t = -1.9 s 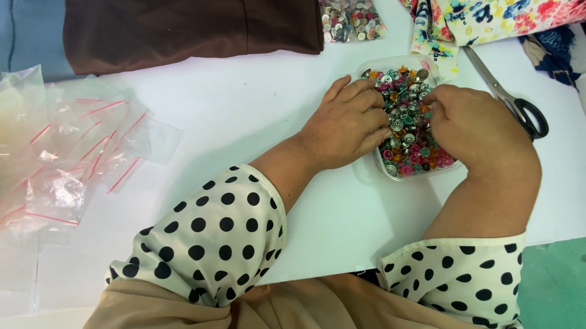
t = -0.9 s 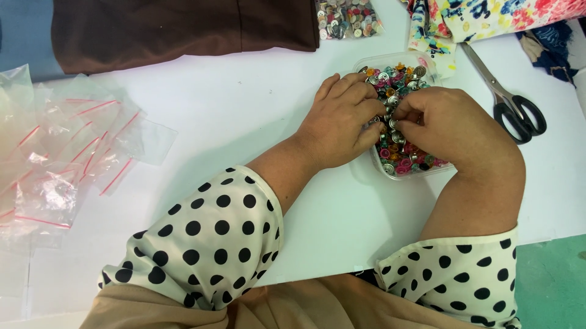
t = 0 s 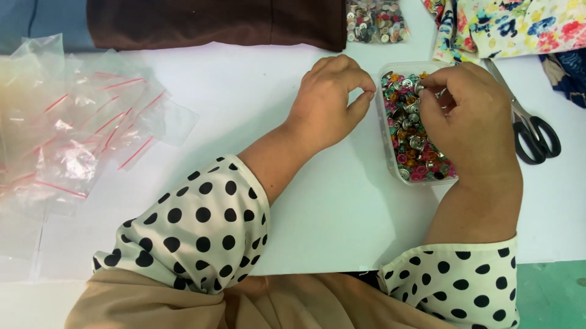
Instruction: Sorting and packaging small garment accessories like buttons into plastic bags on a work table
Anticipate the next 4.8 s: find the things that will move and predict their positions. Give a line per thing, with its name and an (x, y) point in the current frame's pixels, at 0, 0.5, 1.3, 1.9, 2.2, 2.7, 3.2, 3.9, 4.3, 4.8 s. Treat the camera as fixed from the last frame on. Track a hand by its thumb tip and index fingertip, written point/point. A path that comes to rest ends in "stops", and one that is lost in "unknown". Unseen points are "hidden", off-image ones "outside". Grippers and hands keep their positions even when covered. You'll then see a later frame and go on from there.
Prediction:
silver button: hidden hidden (381, 104) (292, 168) stops
dark-rimmed silver button: hidden hidden hidden hidden hidden hidden hidden (269, 138) (277, 151) (280, 149)
left hand: (369, 94)/(374, 92) (404, 109)/(416, 110) (299, 141)/(307, 154) (263, 163)/(275, 171) (278, 159)/(287, 160) (400, 117)/(392, 108) (383, 103)/(381, 108) (260, 141)/(259, 143) (265, 150)/(264, 155) (268, 152)/(266, 152)
right hand: (431, 90)/(430, 82) (445, 91)/(445, 83) (385, 108)/(385, 102) (292, 167)/(296, 167) (383, 112)/(384, 104) (406, 126)/(413, 121) (423, 114)/(420, 117) (415, 116)/(411, 107) (298, 148)/(297, 151) (285, 154)/(285, 158)

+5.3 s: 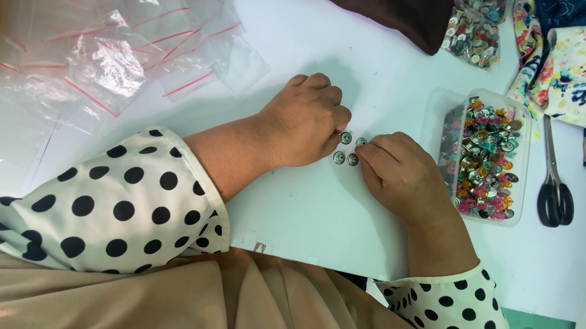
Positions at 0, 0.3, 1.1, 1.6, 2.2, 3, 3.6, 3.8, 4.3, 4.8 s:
left hand: (332, 137)/(328, 132) (334, 135)/(329, 133) (472, 150)/(475, 149) (469, 139)/(463, 143) (471, 136)/(480, 137) (320, 153)/(326, 139) (426, 140)/(429, 133) (474, 139)/(471, 145) (453, 141)/(462, 146) (377, 138)/(383, 138)
right hand: (362, 147)/(362, 152) (398, 143)/(400, 145) (482, 149)/(485, 141) (492, 147)/(490, 152) (515, 141)/(514, 137) (368, 158)/(369, 157) (491, 173)/(490, 166) (485, 183)/(480, 179) (491, 182)/(475, 177) (494, 163)/(489, 158)

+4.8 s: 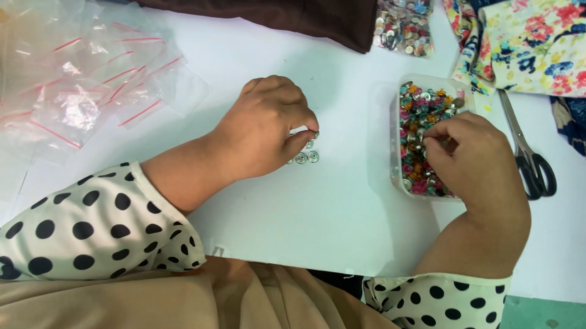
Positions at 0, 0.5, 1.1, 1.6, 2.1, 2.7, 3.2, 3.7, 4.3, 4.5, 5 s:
silver button: (315, 135) (271, 140) hidden hidden hidden hidden (272, 139) (272, 139) (272, 139) hidden hidden
silver button: hidden hidden hidden hidden hidden (320, 122) (280, 120) (276, 119) (277, 128) (277, 133) (276, 137)
pink button: hidden hidden hidden hidden hidden hidden hidden (428, 113) (375, 130) (343, 143) (321, 159)
left hand: (310, 134)/(313, 132) (268, 138)/(267, 137) (300, 133)/(306, 122) (411, 118)/(406, 112) (403, 115)/(409, 117) (313, 120)/(316, 120) (273, 118)/(274, 118) (269, 116)/(272, 117) (272, 126)/(271, 126) (272, 129)/(271, 132) (273, 132)/(271, 135)
right hand: (433, 141)/(430, 137) (303, 163)/(303, 166) (425, 122)/(427, 107) (426, 131)/(433, 126) (431, 130)/(432, 133) (412, 137)/(413, 138) (407, 136)/(406, 130) (428, 115)/(435, 110) (378, 131)/(381, 124) (348, 143)/(351, 139) (325, 160)/(328, 157)

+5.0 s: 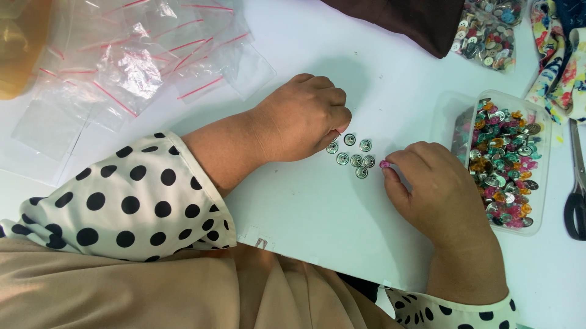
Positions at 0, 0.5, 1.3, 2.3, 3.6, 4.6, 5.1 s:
pink button: (385, 164) (379, 165) (488, 141) hidden hidden hidden hidden
left hand: (334, 127)/(333, 129) (336, 138)/(333, 138) (332, 138)/(344, 135) (340, 157)/(354, 137) (340, 137)/(348, 126) stops
right hand: (390, 166)/(393, 164) (383, 166)/(388, 165) (486, 143)/(502, 131) (362, 171)/(367, 143) (532, 143)/(534, 125) (484, 159)/(481, 148) (498, 149)/(497, 143)

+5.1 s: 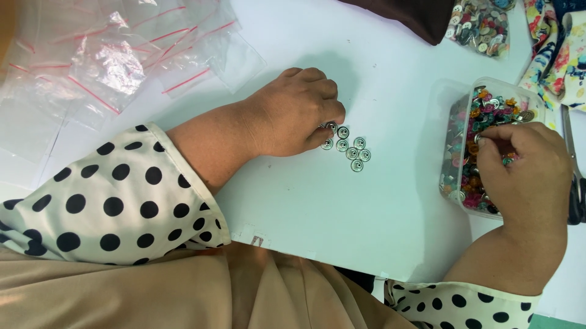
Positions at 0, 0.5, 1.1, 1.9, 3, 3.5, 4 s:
silver button: (478, 138) (501, 124) (337, 101) (347, 141) hidden hidden hidden
small clear zip bag: (234, 58) (234, 58) (234, 58) (234, 58) (234, 58) (234, 58) (187, 82)
left hand: (327, 135)/(335, 123) (327, 136)/(336, 122) (331, 138)/(336, 123) (329, 133)/(334, 129) (191, 291)/(202, 271) (111, 264)/(133, 245) (150, 249)/(159, 231)
right hand: (489, 140)/(487, 133) (508, 127)/(513, 122) (347, 101)/(347, 100) (357, 142)/(353, 134) (248, 175)/(244, 171) (227, 103)/(230, 90) (208, 101)/(199, 104)

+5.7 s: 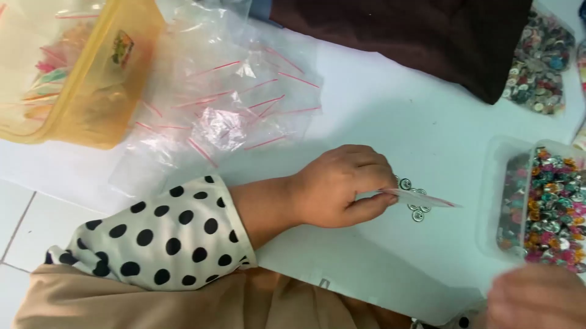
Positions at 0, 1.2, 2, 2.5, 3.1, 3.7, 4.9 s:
small clear zip bag: (417, 197) (430, 202) (400, 206) (392, 210) (390, 176) (390, 181) (391, 187)
left hand: (395, 195)/(396, 196) (439, 204)/(437, 200) (411, 214)/(415, 195) (398, 245)/(428, 193) (401, 208)/(413, 161) (397, 213)/(412, 166) (400, 219)/(416, 172)
right hand: (475, 299)/(480, 277) (447, 206)/(445, 196) (422, 207)/(417, 202) (413, 205)/(410, 212) (419, 207)/(419, 183) (407, 202)/(398, 196) (409, 205)/(408, 187)

